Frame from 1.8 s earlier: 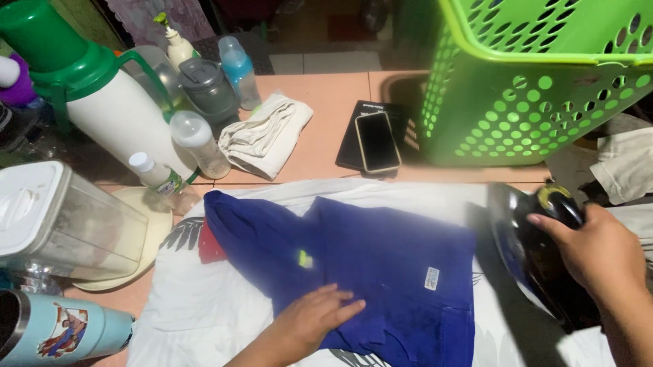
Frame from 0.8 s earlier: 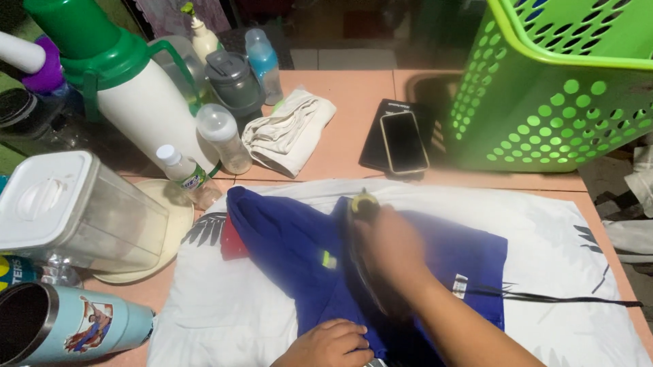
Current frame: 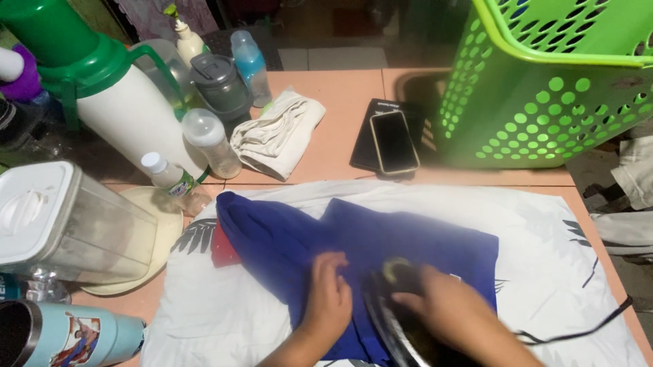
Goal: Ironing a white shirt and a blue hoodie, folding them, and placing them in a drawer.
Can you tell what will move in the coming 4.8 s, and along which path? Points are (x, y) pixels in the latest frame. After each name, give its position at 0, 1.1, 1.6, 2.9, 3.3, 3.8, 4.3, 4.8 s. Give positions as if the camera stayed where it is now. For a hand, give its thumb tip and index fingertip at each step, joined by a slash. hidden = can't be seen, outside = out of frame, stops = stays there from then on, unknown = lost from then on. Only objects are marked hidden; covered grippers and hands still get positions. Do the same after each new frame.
blue hoodie: (372, 265) (374, 277) (372, 283) (399, 285) (406, 290) (405, 289) (414, 256) (408, 254)
black clothes iron: (410, 318) (560, 288) (561, 292) (564, 294) (578, 296) stops
left hand: (339, 279)/(343, 262) (239, 211)/(199, 211) (226, 211)/(220, 207) (438, 349)/(435, 296) (321, 332)/(358, 315) (305, 325)/(344, 308) (336, 225)/(334, 220) (335, 212)/(329, 214)
right hand: (402, 294)/(424, 280) (555, 255)/(593, 270) (556, 253)/(595, 266) (556, 253)/(610, 240) outside/(433, 341) outside/(449, 345) (496, 249)/(503, 244) (496, 245)/(493, 250)

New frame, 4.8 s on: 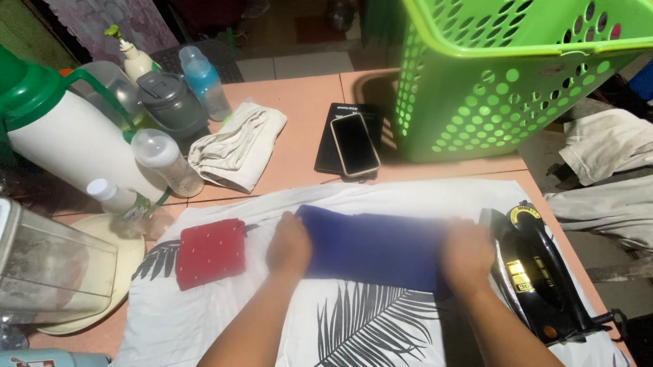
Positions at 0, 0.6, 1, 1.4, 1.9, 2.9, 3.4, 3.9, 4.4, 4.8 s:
blue hoodie: (373, 250) (378, 246) (370, 248) (366, 261) (381, 268) (386, 263) (392, 250) (394, 239) (405, 244) (400, 245)
left hand: (298, 217)/(293, 219) (351, 238)/(343, 209) (338, 234)/(316, 211) (317, 259)/(312, 258) (328, 264)/(328, 254) (357, 253)/(347, 257) (392, 215)/(375, 213) (401, 212)/(378, 220) (410, 208)/(378, 217) (412, 220)/(394, 223)
right hand: (456, 231)/(455, 237) (395, 248)/(414, 213) (406, 245)/(429, 215) (329, 320)/(336, 264) (359, 317)/(371, 287) (369, 291)/(398, 265) (389, 279)/(417, 243) (406, 230)/(422, 228) (426, 232)/(430, 235) (429, 232)/(435, 239)

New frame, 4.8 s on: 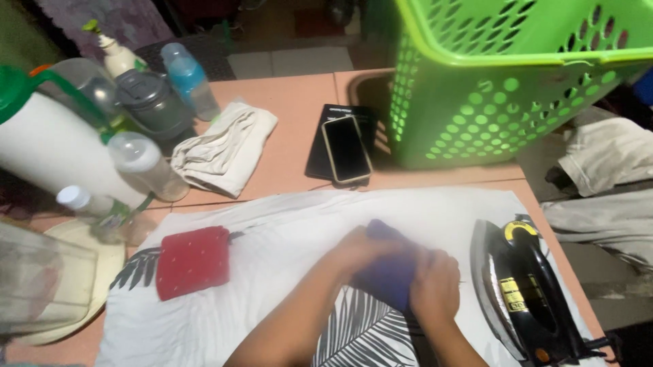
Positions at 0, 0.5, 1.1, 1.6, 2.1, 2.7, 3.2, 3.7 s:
blue hoodie: (390, 267) (316, 260) (183, 265) (206, 262) (183, 273) outside outside outside
left hand: (402, 244)/(384, 243) (305, 250)/(289, 221) (151, 242)/(141, 241) (176, 238)/(162, 254) (151, 251)/(135, 256) outside unknown
right hand: (421, 253)/(427, 259) (352, 225)/(335, 230) (198, 225)/(226, 227) (196, 227)/(219, 228) (177, 239)/(187, 239) outside outside unknown

